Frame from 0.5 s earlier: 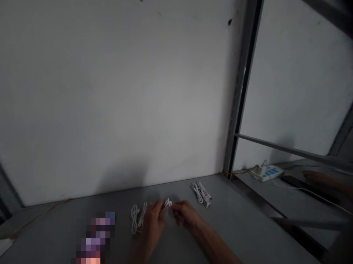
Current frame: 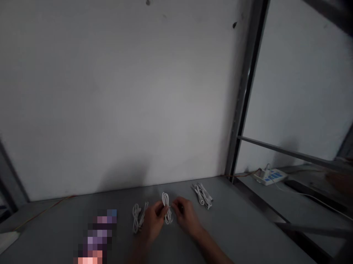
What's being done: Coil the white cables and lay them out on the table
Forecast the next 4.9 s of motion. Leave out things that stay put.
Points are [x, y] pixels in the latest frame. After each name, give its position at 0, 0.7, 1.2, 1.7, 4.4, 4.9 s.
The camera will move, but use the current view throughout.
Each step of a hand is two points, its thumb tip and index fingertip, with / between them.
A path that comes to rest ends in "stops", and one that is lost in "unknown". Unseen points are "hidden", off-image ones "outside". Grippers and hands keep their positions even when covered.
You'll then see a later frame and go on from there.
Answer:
white coiled cable: [167, 208] [163, 214] [152, 207] [148, 206] [148, 209] [148, 209]
white coiled cable: [199, 194] [199, 194] [199, 194] [197, 191] [165, 214] [168, 209]
right hand: [172, 204]/[174, 210] [171, 207]/[173, 214] [189, 195]/[187, 199] [199, 196]/[197, 194] [170, 211]/[168, 217] [170, 203]/[174, 213]

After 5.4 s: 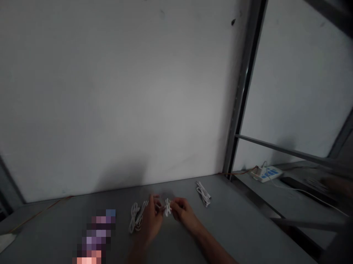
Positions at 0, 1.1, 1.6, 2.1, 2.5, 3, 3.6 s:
left hand: [164, 204]/[162, 197] [166, 207]/[169, 204] [166, 201]/[165, 200] [167, 211]/[172, 200] [170, 204]/[171, 206] [167, 203]/[167, 204] [167, 205]/[167, 203]

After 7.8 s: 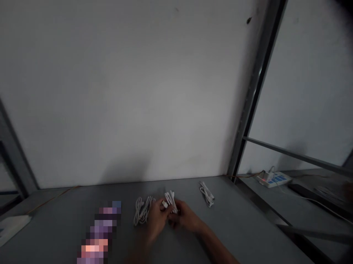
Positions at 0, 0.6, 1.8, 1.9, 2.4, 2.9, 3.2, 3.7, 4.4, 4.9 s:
white coiled cable: [171, 202] [188, 192] [178, 199] [178, 199] [180, 197] [185, 193] [186, 194] [186, 194] [188, 192] [178, 203]
right hand: [167, 216]/[165, 207] [181, 196]/[183, 195] [174, 208]/[172, 209] [175, 208]/[172, 208] [177, 207]/[176, 210] [180, 199]/[182, 204] [183, 201]/[185, 204] [183, 200]/[185, 206] [184, 195]/[186, 201] [173, 209]/[178, 217]

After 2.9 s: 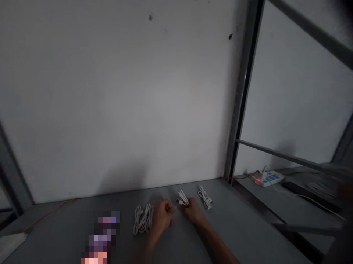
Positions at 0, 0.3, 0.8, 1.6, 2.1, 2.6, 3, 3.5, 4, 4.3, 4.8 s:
white coiled cable: [184, 199] [185, 200] [185, 199] [187, 197] [177, 209] [172, 203] [172, 206] [173, 208] [173, 208] stops
left hand: [173, 208]/[172, 213] [174, 209]/[175, 214] [172, 209]/[174, 216] [167, 200]/[170, 199] [179, 201]/[183, 204] [171, 195]/[172, 203] [174, 199]/[175, 205] unknown
right hand: [179, 205]/[182, 210] [182, 206]/[184, 210] [182, 206]/[185, 212] [183, 200]/[185, 207] [172, 216]/[178, 224] [171, 209]/[172, 208] [175, 206]/[174, 207] [175, 206]/[174, 208] [177, 203]/[176, 203] [179, 201]/[179, 202] [178, 201]/[177, 205]

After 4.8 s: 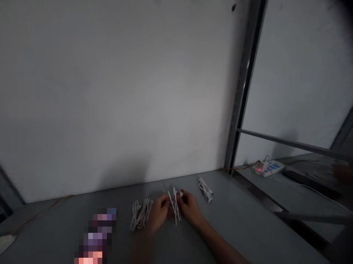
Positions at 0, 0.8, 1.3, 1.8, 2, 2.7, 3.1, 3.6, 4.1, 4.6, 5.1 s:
left hand: [172, 200]/[175, 203] [177, 200]/[178, 206] [171, 203]/[174, 202] [171, 205]/[176, 204] [170, 205]/[176, 201] [170, 206]/[177, 203] [171, 202]/[175, 202] [167, 199]/[170, 199] [172, 195]/[170, 200] [174, 194]/[165, 196] [175, 197]/[173, 194]
right hand: [177, 195]/[176, 199] [179, 192]/[181, 199] [180, 198]/[178, 203] [180, 200]/[175, 207] [180, 200]/[176, 208] [179, 199]/[177, 208] [179, 199]/[176, 206] [182, 198]/[181, 200] [184, 191]/[184, 196] [173, 196]/[178, 206] [171, 207]/[176, 201]

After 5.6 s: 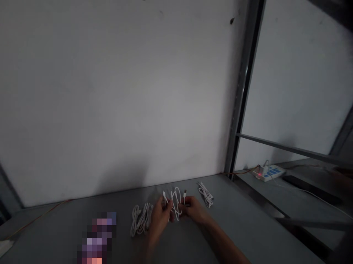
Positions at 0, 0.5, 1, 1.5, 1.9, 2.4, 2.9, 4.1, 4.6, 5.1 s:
white coiled cable: [175, 202] [175, 202] [176, 205] [174, 206] [174, 205] [176, 207] [175, 202] [175, 213] stops
left hand: [174, 199]/[171, 203] [172, 197]/[168, 205] [180, 207]/[179, 208] [180, 210]/[177, 206] [176, 209]/[173, 208] [179, 206]/[180, 202] [178, 206]/[177, 201] [173, 200]/[175, 209] [164, 201]/[168, 203] [171, 202]/[173, 208]
right hand: [175, 205]/[177, 208] [181, 198]/[184, 201] [176, 203]/[179, 210] [176, 205]/[180, 211] [179, 203]/[182, 208] [174, 206]/[175, 218] [178, 197]/[173, 211] [173, 203]/[176, 213] stops

